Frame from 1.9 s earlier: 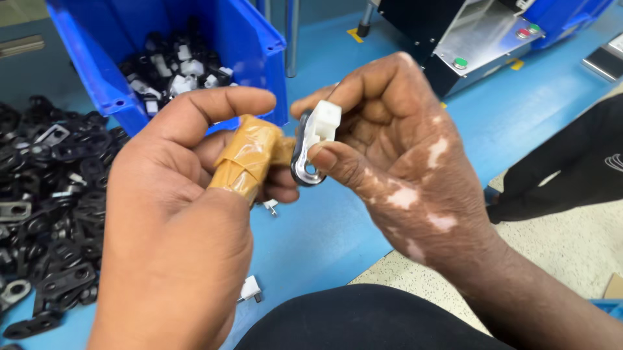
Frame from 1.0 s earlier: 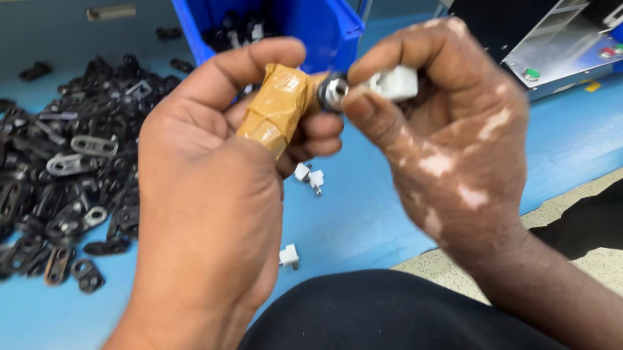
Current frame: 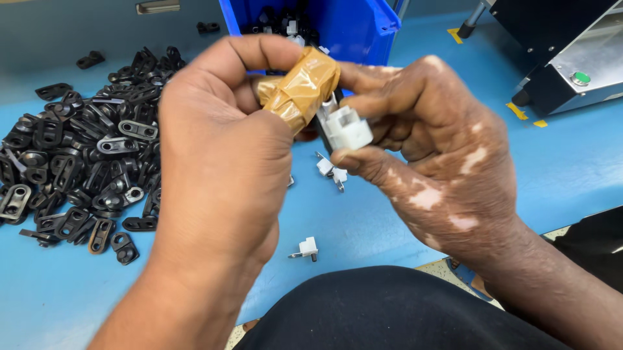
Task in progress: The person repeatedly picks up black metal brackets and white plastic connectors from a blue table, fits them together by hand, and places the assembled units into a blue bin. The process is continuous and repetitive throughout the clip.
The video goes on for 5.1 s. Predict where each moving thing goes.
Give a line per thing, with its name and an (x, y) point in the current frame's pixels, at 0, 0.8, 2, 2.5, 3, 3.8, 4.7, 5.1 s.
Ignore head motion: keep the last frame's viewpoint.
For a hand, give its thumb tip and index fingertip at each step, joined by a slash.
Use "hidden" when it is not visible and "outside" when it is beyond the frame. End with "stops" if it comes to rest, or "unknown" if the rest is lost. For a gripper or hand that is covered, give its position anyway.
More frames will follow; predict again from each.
white plastic connector with metal tab: (346, 129) (361, 128) (356, 128) (345, 119) hidden hidden hidden hidden
black oval bracket: (324, 124) (352, 109) hidden (327, 124) hidden hidden hidden hidden
white plastic connector with metal tab: (308, 247) (308, 247) (308, 247) (308, 247) (308, 247) (314, 179) (320, 136) (320, 95)
black oval bracket: hidden hidden hidden hidden hidden (291, 193) (300, 144) (299, 112)
left hand: (316, 86)/(319, 28) (315, 133)/(324, 69) (317, 170)/(332, 155) (289, 132)/(313, 132) (271, 176)/(280, 161) (270, 173)/(286, 175) (277, 147)/(300, 149) (306, 120)/(292, 67)
right hand: (339, 161)/(368, 118) (347, 173)/(395, 110) (332, 159)/(357, 122) (319, 163)/(326, 125) (319, 225)/(302, 190) (307, 198)/(318, 179) (330, 145)/(325, 118) (332, 117)/(334, 88)

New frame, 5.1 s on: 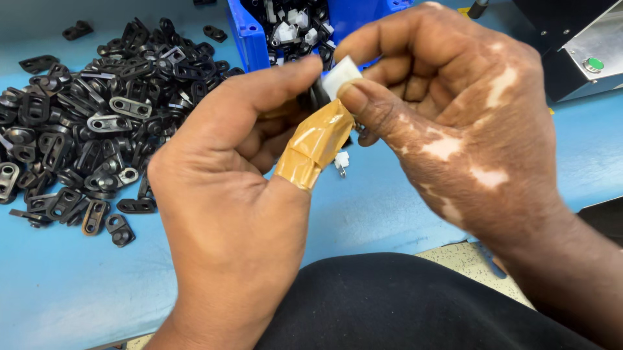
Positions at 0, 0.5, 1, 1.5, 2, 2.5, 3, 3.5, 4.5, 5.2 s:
white plastic connector with metal tab: (342, 78) hidden hidden hidden hidden hidden (389, 117) (372, 155) hidden hidden
black oval bracket: (319, 95) (323, 135) (351, 71) (368, 67) (368, 42) (383, 89) (368, 109) (358, 163) hidden hidden
white plastic connector with metal tab: (342, 160) (342, 160) (342, 160) (342, 160) (342, 160) (342, 160) (342, 160) (342, 160) (352, 121) (368, 100)
black oval bracket: hidden hidden hidden hidden hidden hidden hidden hidden (308, 136) (340, 132)
left hand: (329, 103)/(316, 44) (331, 101)/(331, 33) (296, 93)/(286, 53) (341, 47)/(315, 12) (332, 63)/outside (347, 97)/(356, 18) (346, 137)/(345, 87) (289, 141)/(300, 137) (289, 147)/(295, 121) (313, 109)/(337, 118)
right hand: (354, 102)/(356, 70) (345, 129)/(373, 62) (372, 93)/(399, 53) (382, 59)/(396, 39) (362, 95)/(403, 57) (344, 170)/(416, 85) (364, 169)/(404, 112) (360, 179)/(364, 134) (353, 148)/(349, 124) (368, 130)/(371, 81)

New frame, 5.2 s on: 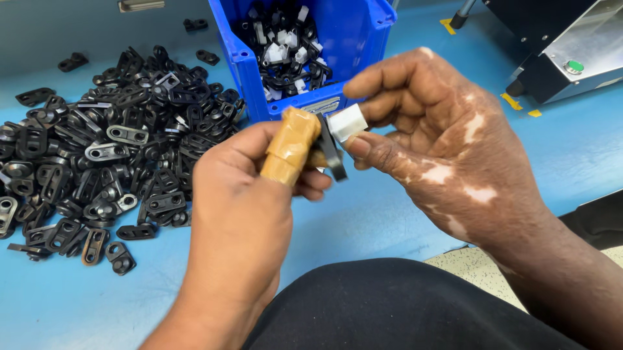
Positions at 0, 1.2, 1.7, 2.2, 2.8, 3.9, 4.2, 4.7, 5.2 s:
white plastic connector with metal tab: (348, 123) (353, 78) (393, 92) (383, 76) (349, 134) hidden hidden hidden hidden
black oval bracket: (330, 148) (328, 122) (348, 104) (329, 67) (346, 92) hidden hidden hidden hidden
white plastic connector with metal tab: (321, 161) (321, 161) (321, 161) (321, 161) (321, 161) (321, 161) (317, 196) (338, 217) hidden
black oval bracket: hidden hidden hidden hidden hidden hidden (251, 158) (266, 167) (290, 134)
left hand: (303, 127)/(326, 134) (325, 80)/(310, 18) (306, 107)/(301, 78) (293, 105)/(281, 37) (321, 105)/(297, 51) (253, 178)/(257, 165) (255, 180)/(244, 165) (240, 160)/(245, 152) (267, 109)/(299, 130)
right hand: (356, 145)/(356, 99) (352, 120)/(382, 61) (341, 112)/(372, 73) (352, 93)/(364, 64) (305, 174)/(366, 94) (316, 176)/(324, 145) (325, 204)/(310, 203) (342, 237)/(329, 224) (328, 144)/(320, 109)

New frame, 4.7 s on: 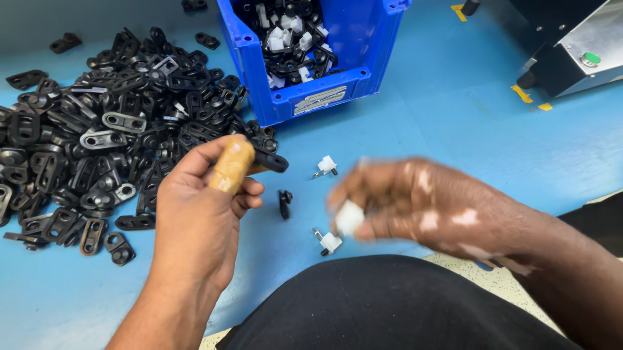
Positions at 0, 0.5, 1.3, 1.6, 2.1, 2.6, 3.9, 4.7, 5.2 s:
white plastic connector with metal tab: (349, 218) hidden hidden hidden hidden hidden (338, 145) hidden hidden
black oval bracket: (268, 159) (295, 125) (321, 126) (323, 154) (360, 94) (318, 79) (329, 133) hidden hidden
white plastic connector with metal tab: (330, 242) (330, 242) (330, 242) (330, 242) (330, 242) (330, 242) (330, 242) (325, 151) (323, 117)
black oval bracket: (284, 203) (284, 203) (284, 203) (284, 203) (284, 203) (284, 203) (284, 203) (303, 171) (320, 169)
left hand: (241, 151)/(246, 143) (271, 98)/(304, 121) (276, 137)/(286, 93) (328, 69)/(329, 55) (314, 123)/(302, 81) (301, 64)/(287, 8) (259, 166)/(265, 153) (281, 165)/(304, 170) (301, 146)/(309, 107)
right hand: (348, 235)/(333, 220) (337, 138)/(330, 99) (343, 124)/(354, 66) (334, 133)/(354, 76) (327, 104)/(342, 53) (340, 102)/(355, 61) (354, 176)/(349, 130) (321, 164)/(321, 144) (318, 120)/(322, 93)

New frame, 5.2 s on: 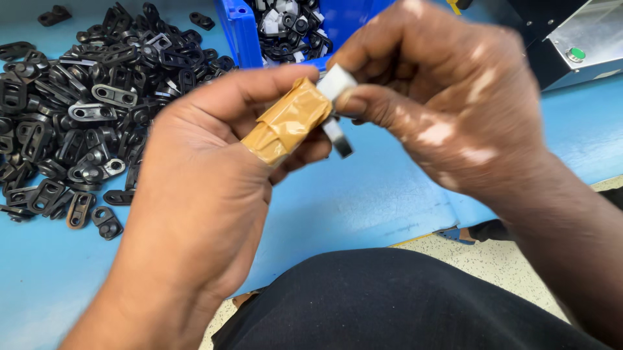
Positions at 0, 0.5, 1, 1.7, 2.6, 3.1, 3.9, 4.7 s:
black oval bracket: (336, 134) (321, 98) (352, 87) (331, 60) (345, 73) hidden hidden hidden
white plastic connector with metal tab: (322, 147) (322, 147) (322, 147) (322, 147) (322, 147) (295, 197) (379, 110) (407, 8)
black oval bracket: hidden hidden hidden hidden hidden (171, 129) (315, 139) (399, 84)
left hand: (307, 122)/(316, 82) (290, 105)/(281, 60) (326, 86)/(300, 43) (309, 22)/outside (259, 200)/(259, 186) (180, 143)/(166, 125) (290, 121)/(312, 131) (381, 16)/outside
right hand: (328, 91)/(333, 64) (341, 82)/(369, 11) (348, 57)/(390, 5) (315, 52)/outside (384, 98)/(372, 63) (300, 212)/(301, 189) (377, 137)/(382, 91) (412, 49)/(403, 13)

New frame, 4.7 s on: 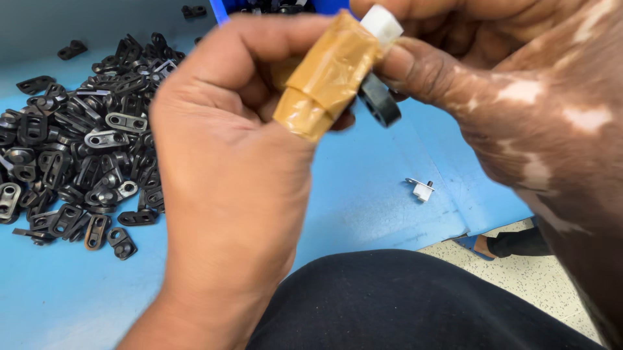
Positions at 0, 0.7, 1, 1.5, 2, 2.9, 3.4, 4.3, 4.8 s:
white plastic connector with metal tab: hidden hidden hidden hidden hidden (353, 75) (324, 126) hidden hidden
black oval bracket: (377, 97) (388, 96) (371, 96) (363, 33) (336, 26) (351, 38) (305, 130) hidden hidden
bunch of black oval brackets: hidden hidden hidden hidden hidden (150, 148) (182, 149) (204, 150) (238, 166)
left hand: (351, 39)/(350, 23) (356, 82)/(355, 52) (360, 55)/(338, 9) outside (302, 33)/outside (323, 82)/(307, 28) (294, 83)/(293, 33) (245, 153)/(227, 127) (242, 157)/(213, 132)
right hand: (385, 65)/(376, 32) (398, 75)/(428, 5) (394, 79)/(404, 17) (377, 59)/(415, 20) (341, 37)/(359, 12) (348, 119)/(390, 68) (320, 172)/(350, 105) (366, 188)/(365, 168) (373, 173)/(367, 161)

